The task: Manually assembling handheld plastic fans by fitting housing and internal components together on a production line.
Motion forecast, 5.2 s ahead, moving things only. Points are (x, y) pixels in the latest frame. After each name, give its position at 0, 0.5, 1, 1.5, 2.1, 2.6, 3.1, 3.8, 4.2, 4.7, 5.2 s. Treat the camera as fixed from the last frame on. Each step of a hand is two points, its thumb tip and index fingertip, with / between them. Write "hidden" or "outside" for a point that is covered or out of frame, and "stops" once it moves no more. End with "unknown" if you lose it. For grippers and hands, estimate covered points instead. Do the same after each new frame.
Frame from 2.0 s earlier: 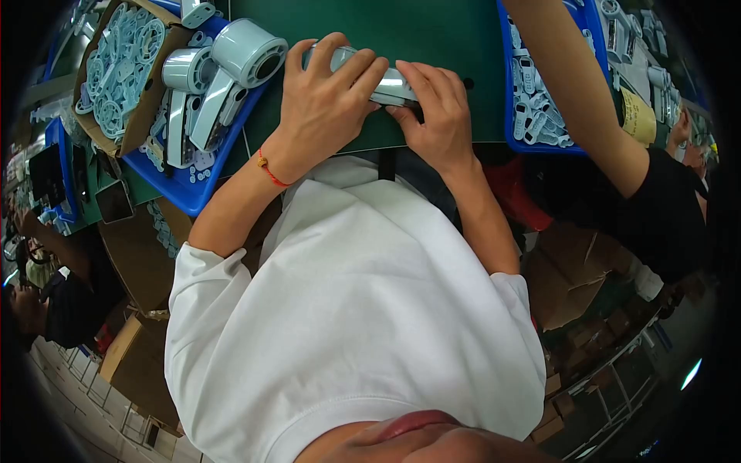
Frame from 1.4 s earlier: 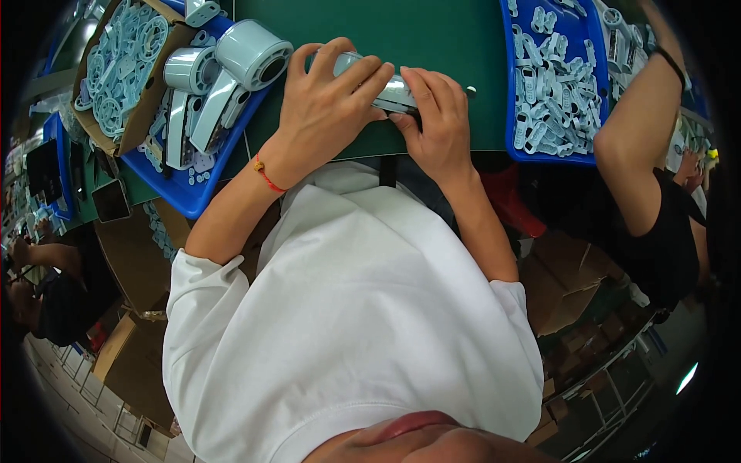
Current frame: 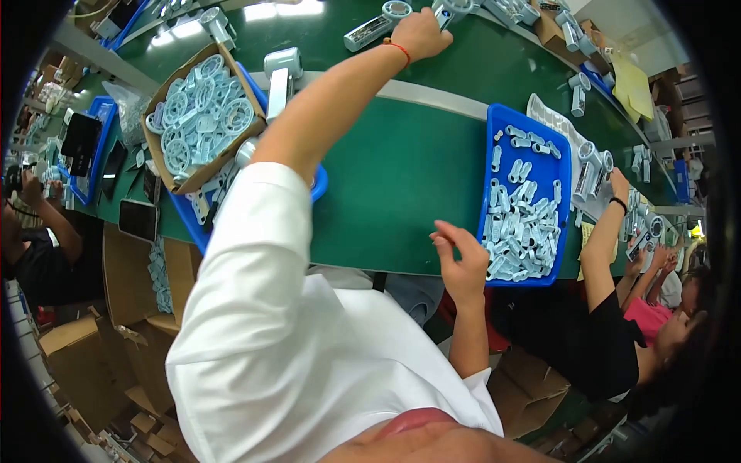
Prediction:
light blue handheld fan: (449, 12) (412, 59) hidden hidden hidden hidden hidden hidden hidden hidden hidden
light blue handheld fan: (377, 27) (335, 55) (268, 113) (389, 205) (409, 204) (408, 205) (405, 201) (414, 210) (437, 224) (379, 205) (378, 210)
small light blue cover plate: hidden (507, 167) (531, 182) (430, 229) (406, 232) (404, 231) (402, 227) (406, 233) hidden hidden hidden
left hand: (444, 41)/(427, 27) (370, 29)/(357, 2) (266, 105)/(298, 84) (385, 224)/(391, 211) (403, 255)/(395, 190) (398, 246)/(392, 193) (396, 241)/(392, 194) (401, 246)/(403, 203) (361, 247)/(376, 235) (371, 234)/(392, 203) (372, 225)/(389, 199)
right hand: (440, 237)/(440, 225) (504, 172)/(512, 156) (524, 182)/(533, 175) (433, 236)/(435, 218) (406, 232)/(414, 220) (407, 227)/(413, 222) (407, 224)/(409, 224) (401, 231)/(399, 209) (399, 224)/(415, 211) (390, 231)/(396, 197) (389, 230)/(397, 202)

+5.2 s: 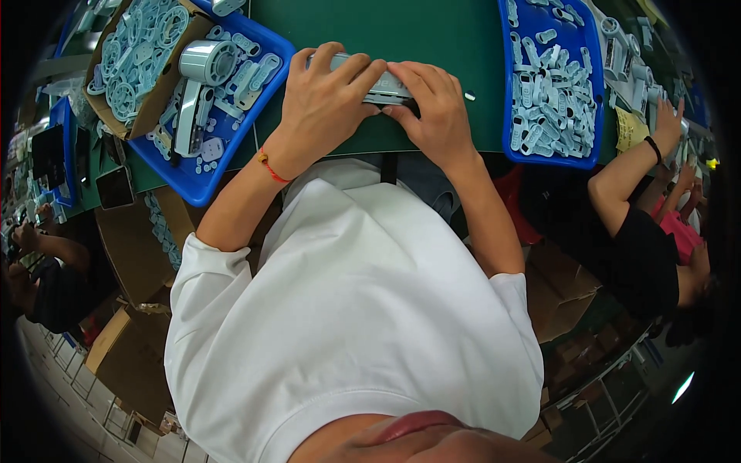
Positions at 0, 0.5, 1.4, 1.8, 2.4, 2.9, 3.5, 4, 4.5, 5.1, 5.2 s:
light blue handheld fan: (370, 81) (375, 77) outside outside hidden hidden hidden hidden hidden hidden hidden
light blue handheld fan: hidden hidden outside outside (369, 58) (390, 64) (397, 66) (401, 63) (406, 69) stops
small light blue cover plate: hidden hidden hidden (529, 37) (432, 87) (399, 98) (400, 102) (402, 99) (405, 105) (410, 94) (409, 93)
left hand: (368, 103)/(382, 64) (373, 91)/(381, 48) outside outside (377, 83)/(380, 59) (406, 124)/(377, 59) (403, 125)/(368, 58) (402, 121)/(374, 54) (403, 126)/(381, 65) (407, 128)/(387, 58) (407, 130)/(386, 58)
right hand: (392, 105)/(394, 67) (396, 103)/(399, 56) (521, 26)/(529, 15) (521, 32)/(516, 7) (446, 98)/(439, 77) (401, 103)/(411, 86) (401, 98)/(410, 91) (404, 95)/(411, 91) (408, 94)/(408, 96) (392, 100)/(401, 101) (395, 101)/(402, 102)

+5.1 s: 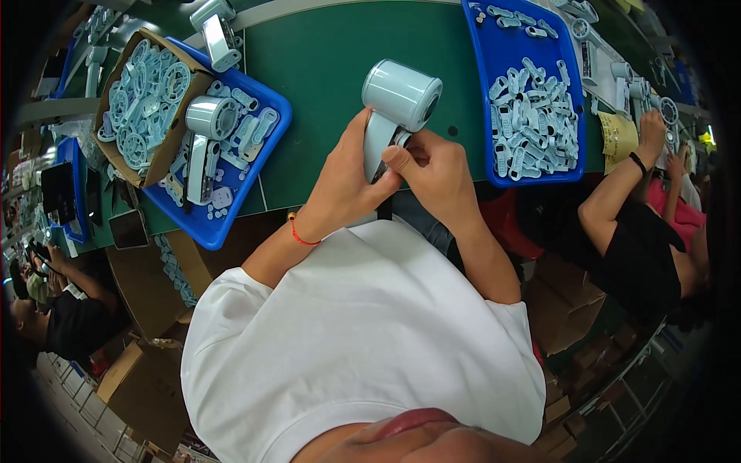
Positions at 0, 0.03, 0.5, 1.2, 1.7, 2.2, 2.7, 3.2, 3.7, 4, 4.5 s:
light blue handheld fan: (394, 117) (392, 116) (456, 122) (450, 138) (441, 111) (428, 124) (422, 126) (415, 119) (414, 125) (415, 123) (447, 136)
light blue handheld fan: hidden hidden outside outside (332, 32) stops
small light blue cover plate: (398, 141) (397, 140) hidden hidden (441, 143) (421, 157) (416, 157) (413, 152) (411, 156) (411, 154) hidden
left hand: (398, 172)/(375, 109) (398, 174)/(375, 109) (366, 43)/(369, 26) outside/(351, 2) (428, 170)/(412, 91) (414, 179)/(402, 114) (416, 185)/(398, 112) (413, 173)/(391, 112) (412, 179)/(392, 118) (414, 178)/(392, 114) (386, 168)/(371, 105)
right hand: (382, 150)/(391, 147) (384, 151)/(392, 147) (417, 137)/(436, 101) (409, 146)/(421, 120) (461, 136)/(422, 107) (435, 157)/(416, 125) (421, 150)/(414, 157) (416, 141)/(415, 154) (416, 146)/(403, 127) (433, 142)/(400, 120) (407, 158)/(417, 120)

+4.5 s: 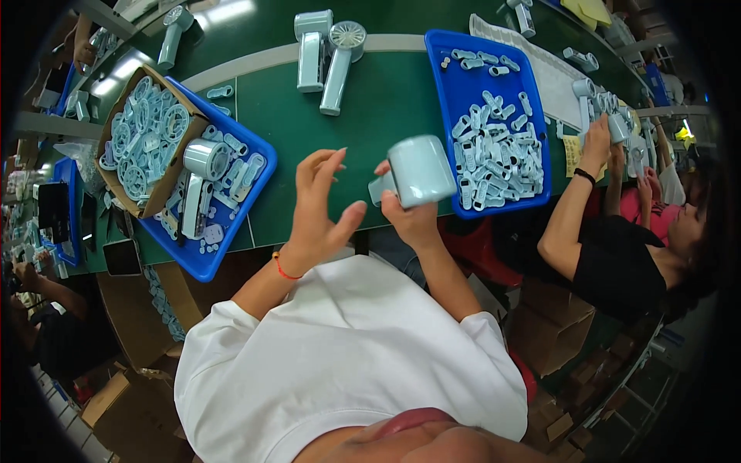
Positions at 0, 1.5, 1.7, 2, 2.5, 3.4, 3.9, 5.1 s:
light blue handheld fan: (412, 174) (367, 159) (347, 199) (352, 200) (352, 195) (353, 195) (355, 191) (384, 174)
light blue handheld fan: (174, 35) (300, 73) (293, 88) stops
left hand: (359, 205)/(344, 149) (326, 39)/(304, 31) (314, 32)/(312, 17) (353, 219)/(360, 183) (354, 212)/(361, 182) (358, 210)/(358, 184) (358, 208)/(359, 183) (261, 41)/(245, 52)
right hand: (378, 196)/(386, 161) (383, 197)/(385, 153) (381, 220)/(370, 182) (376, 223)/(367, 183) (371, 212)/(371, 181) (369, 210)/(372, 186) (372, 208)/(369, 188) (385, 210)/(387, 175)

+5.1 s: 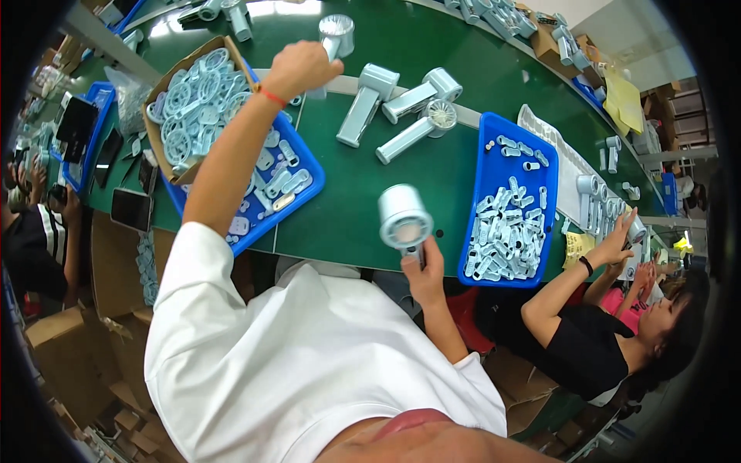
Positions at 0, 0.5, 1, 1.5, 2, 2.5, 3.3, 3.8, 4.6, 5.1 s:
light blue handheld fan: (406, 225) (401, 209) (381, 219) (393, 217) (392, 217) (387, 213) (387, 212) (392, 211) (391, 210) (381, 213)
light blue handheld fan: (331, 44) (325, 150) stops
small light blue cover plate: hidden (389, 236) (372, 247) (388, 240) (386, 243) (380, 237) hidden hidden (383, 229) (366, 228)
left hand: (336, 65)/(316, 67) (388, 258)/(392, 217) (365, 254)/(379, 219) (367, 274)/(372, 207) (371, 266)/(374, 212) (383, 259)/(369, 210) (374, 250)/(364, 207) (379, 249)/(370, 207) (384, 244)/(376, 215) (367, 244)/(384, 231)
right hand: (398, 257)/(407, 226) (374, 264)/(420, 201) (367, 274)/(405, 212) (381, 252)/(382, 224) (393, 251)/(386, 228) (392, 235)/(387, 226) (391, 232)/(391, 246) (391, 227)/(393, 231) (397, 216)/(393, 227) (389, 233)/(391, 221)

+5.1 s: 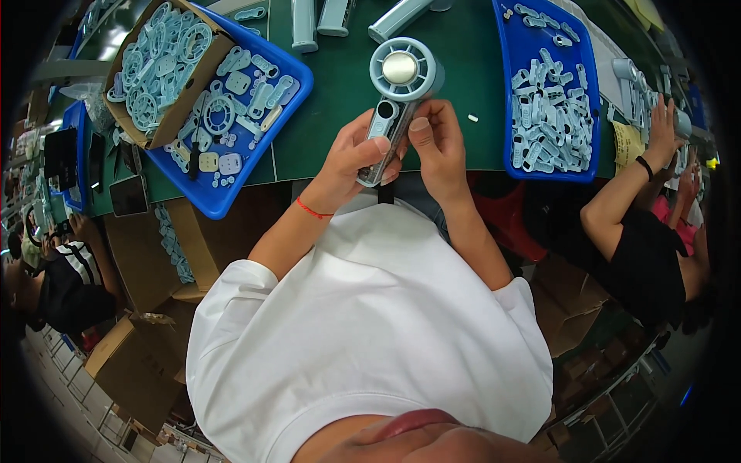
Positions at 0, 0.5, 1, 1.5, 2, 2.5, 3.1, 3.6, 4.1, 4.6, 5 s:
light blue handheld fan: (396, 102) (466, 120) (468, 148) (468, 141) (472, 157) (469, 147) (401, 140) (398, 137) (396, 136) (404, 98) outside
light blue handheld fan: hidden outside outside (455, 58) (450, 49) stops
light blue fan with open handle: hidden hidden outside outside outside outside (354, 60) stops
small light blue cover plate: (381, 124) hidden hidden hidden hidden hidden hidden hidden hidden (430, 128) hidden
left hand: (386, 141)/(406, 124) (338, 20)/(358, 13) outside (442, 69)/(451, 73) outside outside (402, 165)/(409, 125) (403, 158)/(410, 127) (404, 157)/(408, 128) (386, 159)/(379, 120) outside
right hand: (411, 123)/(411, 112) (422, 122)/(439, 103) (418, 138)/(435, 126) (417, 136)/(435, 118) (419, 142)/(439, 130) (424, 146)/(445, 118) (418, 169)/(415, 127) (418, 160)/(424, 132) (418, 159)/(424, 135) (403, 184)/(399, 127) (520, 104)/(527, 83)

